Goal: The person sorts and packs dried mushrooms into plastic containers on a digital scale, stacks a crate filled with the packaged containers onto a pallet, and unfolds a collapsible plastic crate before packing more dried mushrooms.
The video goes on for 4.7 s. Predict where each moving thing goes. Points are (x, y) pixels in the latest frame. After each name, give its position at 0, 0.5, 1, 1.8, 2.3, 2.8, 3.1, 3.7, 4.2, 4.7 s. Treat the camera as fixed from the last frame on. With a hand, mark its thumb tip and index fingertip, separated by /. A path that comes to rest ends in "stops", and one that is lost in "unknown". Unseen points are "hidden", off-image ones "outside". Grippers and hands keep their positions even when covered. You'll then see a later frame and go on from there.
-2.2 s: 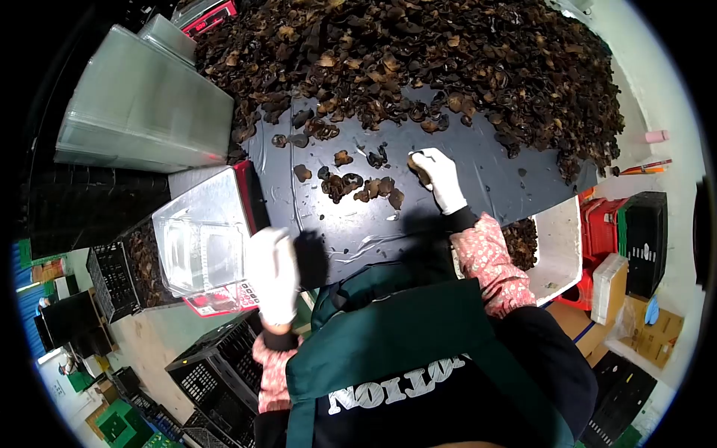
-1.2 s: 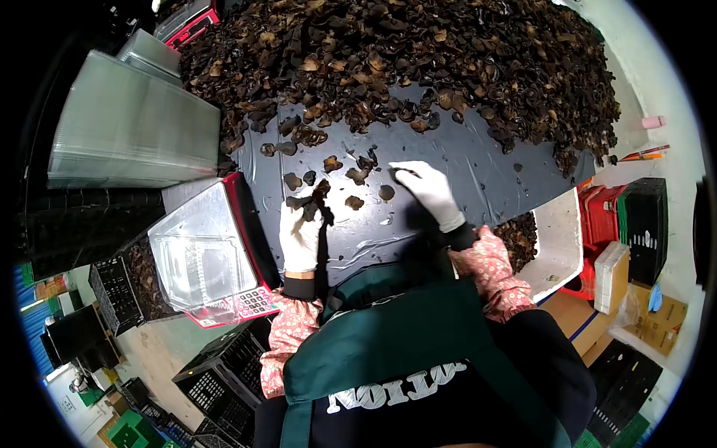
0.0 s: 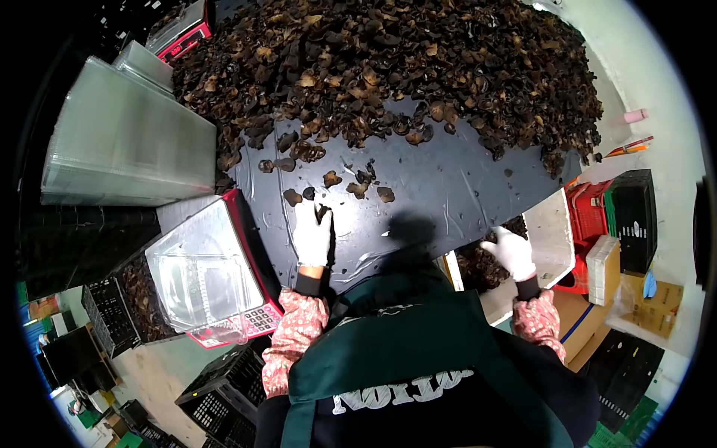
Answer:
handful of dark dried mushrooms: (320, 213) (185, 296) (213, 304) stops
small bunch of brown dried mushrooms: (357, 189) (357, 189) (357, 189) (358, 190) (271, 237) (197, 311) (202, 300) (211, 279) stops
small bunch of dark dried mushrooms: (332, 178) (331, 180) (412, 169) (403, 184) (382, 200) (177, 302) (185, 293) (198, 278) stops
handful of brown dried mushrooms: hidden hidden hidden hidden hidden hidden hidden hidden (309, 156) (330, 178)
left hand: (328, 211)/(315, 206) (191, 286)/(181, 283) (283, 220)/(273, 205) (357, 193)/(349, 178) (275, 243)/(269, 241) (203, 312)/(187, 305) (209, 321)/(184, 300) (291, 192)/(292, 181) (309, 163)/(297, 150) (313, 179)/(313, 178)
right hand: (483, 243)/(494, 233) (333, 188)/(328, 167) (402, 160)/(397, 153) (404, 184)/(398, 169) (381, 205)/(381, 197) (178, 319)/(164, 312) (212, 313)/(188, 304) (402, 151)/(404, 130) (301, 132)/(309, 120) (342, 145)/(342, 138)

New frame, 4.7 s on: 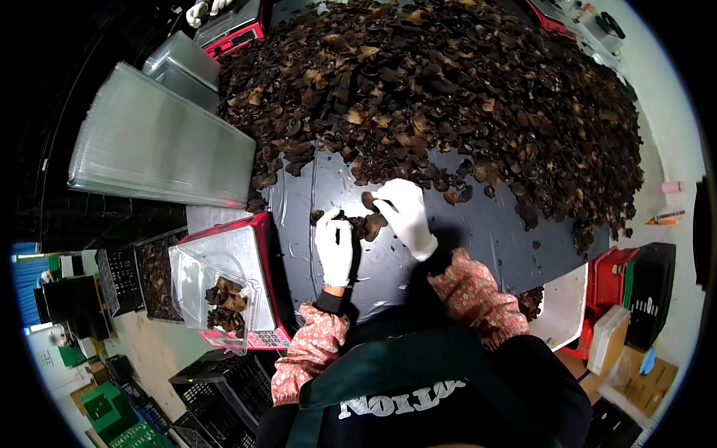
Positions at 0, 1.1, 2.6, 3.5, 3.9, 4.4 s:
handful of brown dried mushrooms: (361, 226) (375, 234) (360, 246) (235, 291) (225, 293) (226, 301)
left hand: (344, 223)/(344, 223) (360, 233)/(364, 222) (355, 255)/(348, 250) (239, 295)/(241, 287) (226, 313)/(213, 304) (378, 260)/(369, 241)
right hand: (378, 202)/(379, 196) (430, 187)/(446, 157) (440, 243)/(445, 230) (453, 223)/(457, 216) (426, 250)/(433, 218) (438, 232)/(449, 226)

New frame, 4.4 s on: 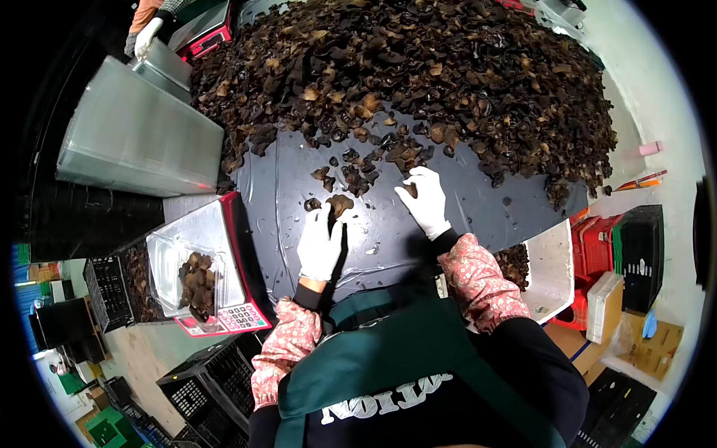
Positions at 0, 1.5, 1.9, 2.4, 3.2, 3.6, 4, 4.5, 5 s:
few dark dried mushroom pieces: hidden hidden hidden hidden (339, 231) (333, 230) (322, 231) (218, 304) (177, 294)
left hand: (339, 221)/(328, 204) (194, 303)/(167, 298) (213, 295)/(168, 281) (189, 298)/(166, 289) (309, 210)/(308, 207) (344, 231)/(336, 223) (321, 230)/(319, 223) (216, 298)/(205, 286) (177, 307)/(172, 297)
right hand: (398, 190)/(408, 182) (167, 284)/(171, 275) (185, 290)/(167, 272) (279, 211)/(275, 196) (414, 185)/(406, 185) (353, 197)/(348, 184) (370, 196)/(363, 181) stops

